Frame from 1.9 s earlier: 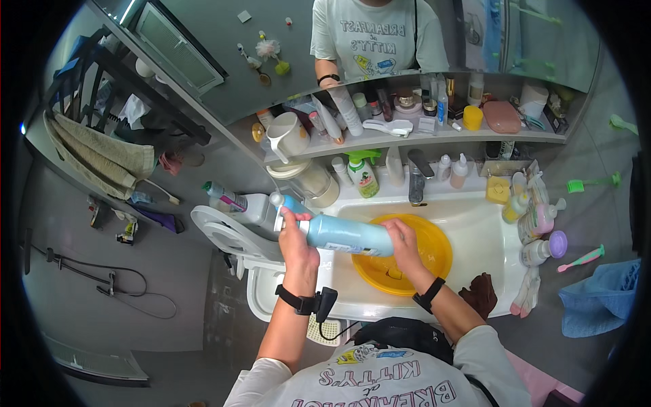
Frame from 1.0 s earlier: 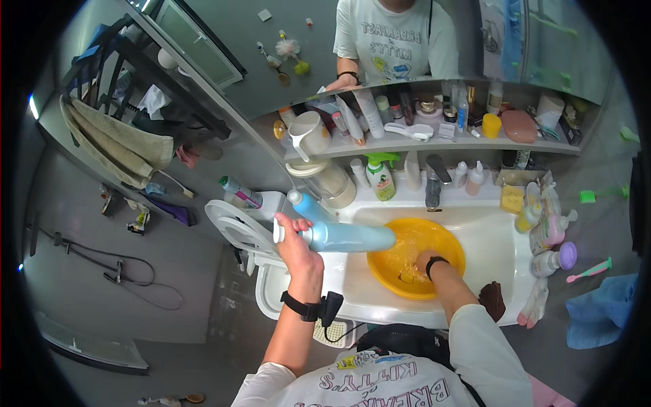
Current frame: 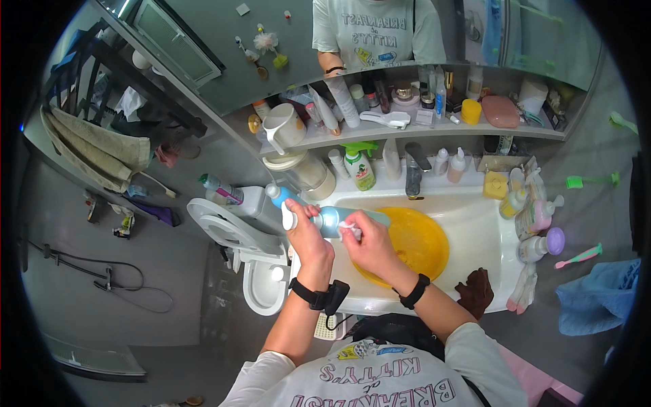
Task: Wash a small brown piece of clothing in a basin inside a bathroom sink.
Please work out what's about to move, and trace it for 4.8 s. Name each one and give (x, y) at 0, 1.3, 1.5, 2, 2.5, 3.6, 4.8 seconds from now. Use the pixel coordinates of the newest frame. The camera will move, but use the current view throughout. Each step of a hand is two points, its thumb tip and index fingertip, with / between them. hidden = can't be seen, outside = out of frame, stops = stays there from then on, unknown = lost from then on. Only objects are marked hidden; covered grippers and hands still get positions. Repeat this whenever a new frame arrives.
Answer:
large light-blue pump bottle: (336, 222) (331, 230) (334, 228) (341, 220) (340, 227) (337, 228) (335, 239)
small white wipe: (351, 229) (388, 249) (375, 225) (356, 229) (362, 230) (339, 247) (378, 223)
left hand: (287, 201)/(305, 214) (273, 213)/(288, 223) (284, 210)/(298, 219) (296, 200)/(311, 211) (291, 206)/(306, 215) (295, 205)/(311, 218) (286, 210)/(300, 235)
right hand: (346, 231)/(351, 225) (386, 247)/(388, 248) (373, 226)/(374, 222) (356, 227)/(360, 223) (363, 228)/(366, 225) (333, 247)/(335, 241) (375, 216)/(374, 220)

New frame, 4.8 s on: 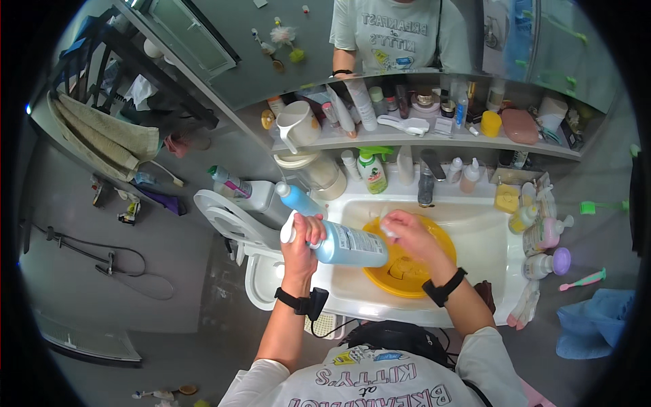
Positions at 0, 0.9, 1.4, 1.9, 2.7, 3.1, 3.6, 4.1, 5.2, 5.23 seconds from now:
large light-blue pump bottle: (343, 244) (356, 248) (345, 236) (323, 246) (338, 240) (326, 249) (310, 253) (332, 247) stops
small white wipe: (388, 229) (387, 253) (387, 265) hidden hidden hidden (392, 257) (377, 216) hidden hidden
left hand: (295, 212)/(307, 238) (285, 200)/(299, 228) (282, 202)/(295, 227) (240, 216)/(258, 242) (263, 213)/(280, 242) (236, 221)/(257, 249) (220, 228)/(240, 254) (245, 220)/(266, 247) (252, 220)/(274, 246) (251, 221)/(274, 246)
right hand: (384, 222)/(384, 226) (372, 229)/(366, 242) (395, 241)/(380, 248) (404, 258)/(405, 257) (380, 231)/(382, 232) (376, 236)/(376, 235) (390, 247)/(392, 248) (375, 232)/(375, 224) (372, 240)/(365, 215) (374, 239)/(367, 215)

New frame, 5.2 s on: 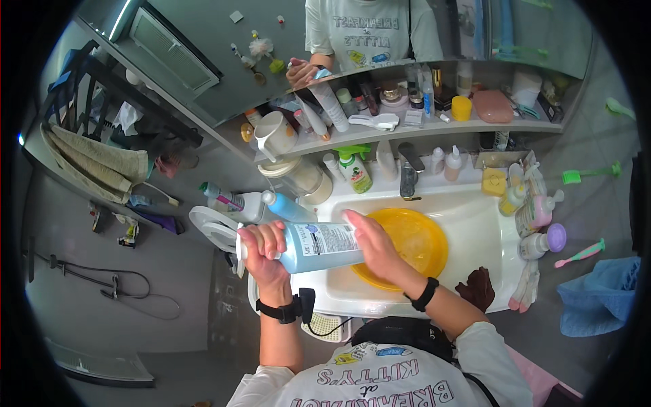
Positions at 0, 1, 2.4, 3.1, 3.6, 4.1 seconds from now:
large light-blue pump bottle: (314, 245) (316, 246) (312, 245) (312, 248) (317, 239) (327, 237)
small white wipe: hidden (357, 271) (361, 231) (354, 234) (348, 236) hidden
left hand: (235, 230)/(259, 252) (238, 225)/(262, 249) (251, 228)/(270, 252) (233, 232)/(251, 246) (260, 221)/(275, 232) (275, 215)/(292, 227)
right hand: (357, 237)/(348, 214) (369, 226)/(349, 232) (353, 234)/(356, 229) (404, 246)/(403, 244) (349, 244)/(352, 242) (340, 227)/(340, 220)

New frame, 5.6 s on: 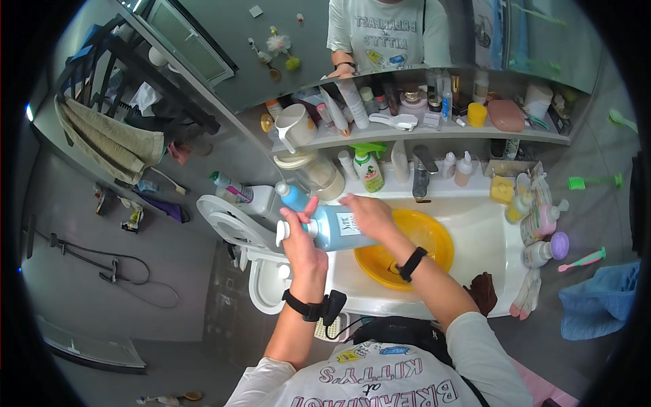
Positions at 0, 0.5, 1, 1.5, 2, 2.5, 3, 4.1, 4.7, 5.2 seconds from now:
large light-blue pump bottle: (339, 227) (342, 229) (333, 234) (338, 232) (367, 227) (361, 237) (336, 237) (362, 238) (332, 228) (332, 233)
small white wipe: hidden hidden hidden hidden (337, 227) (351, 231) hidden hidden hidden (382, 233)
left hand: (283, 209)/(306, 222) (292, 218)/(309, 227) (276, 223)/(294, 233) (282, 221)/(300, 231) (311, 216)/(329, 226) (310, 210)/(327, 231) (275, 221)/(293, 233) (303, 199)/(317, 220) (284, 195)/(298, 220) (294, 206)/(312, 222)
right hand: (348, 201)/(343, 203) (351, 221)/(347, 212) (399, 255)/(399, 253) (392, 269)/(393, 267) (344, 235)/(346, 230) (356, 228)/(355, 215) (408, 252)/(408, 250) (357, 219)/(356, 232) (402, 223)/(406, 222) (378, 237)/(378, 234)

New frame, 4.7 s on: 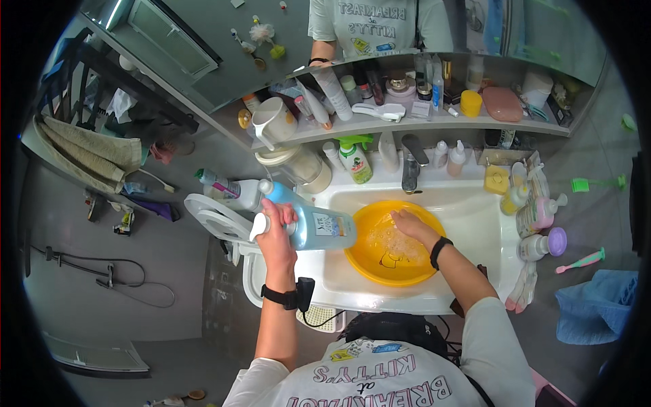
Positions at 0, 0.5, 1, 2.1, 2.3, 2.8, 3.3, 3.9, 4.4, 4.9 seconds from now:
large light-blue pump bottle: (316, 229) (318, 234) (346, 210) (333, 222) (333, 222) (347, 229) (338, 242) (329, 228) (339, 223) (346, 230)
small white wipe: hidden (372, 228) hidden hidden hidden hidden (391, 263) (377, 233) hidden hidden
left hand: (264, 197)/(281, 223) (276, 208)/(296, 223) (294, 195)/(316, 177) (287, 193)/(315, 207) (299, 198)/(323, 212) (305, 200)/(323, 223) (281, 198)/(299, 227) (273, 202)/(294, 217) (306, 198)/(329, 211) (297, 202)/(316, 220)
right hand: (393, 214)/(398, 213) (368, 232)/(368, 228) (325, 217)/(321, 207) (389, 256)/(388, 257) (357, 223)/(355, 212) (359, 206)/(354, 207) (376, 250)/(373, 265) (375, 219)/(371, 220) (345, 203)/(341, 192) (380, 208)/(377, 204)

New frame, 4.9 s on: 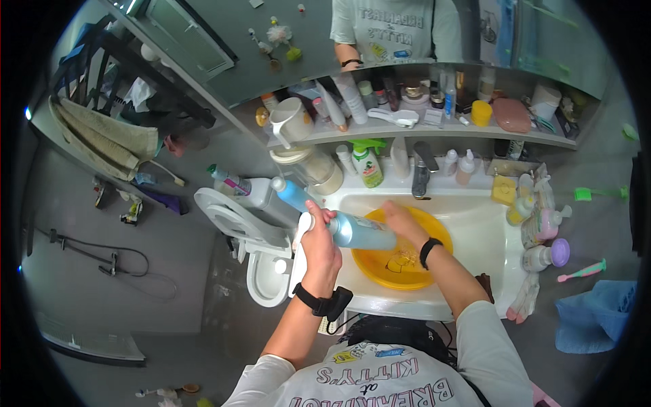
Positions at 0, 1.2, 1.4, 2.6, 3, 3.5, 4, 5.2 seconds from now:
large light-blue pump bottle: (354, 231) (287, 259) (269, 274) (260, 296) (256, 297) (254, 307) (244, 304) (234, 299)
small white wipe: hidden (417, 227) (419, 224) hidden (379, 224) (332, 222) (333, 236) (301, 288)
left hand: (308, 201)/(325, 220) (232, 244)/(248, 257) (219, 261)/(235, 273) (222, 280)/(236, 293) (223, 282)/(236, 295) (225, 294)/(237, 304) (218, 293)/(231, 305) (211, 289)/(221, 301)
right hand: (387, 213)/(385, 209) (425, 207)/(416, 213) (427, 206)/(415, 211) (432, 216)/(432, 219) (380, 219)/(379, 215) (336, 220)/(335, 220) (334, 228)/(340, 228) (321, 306)/(301, 296)

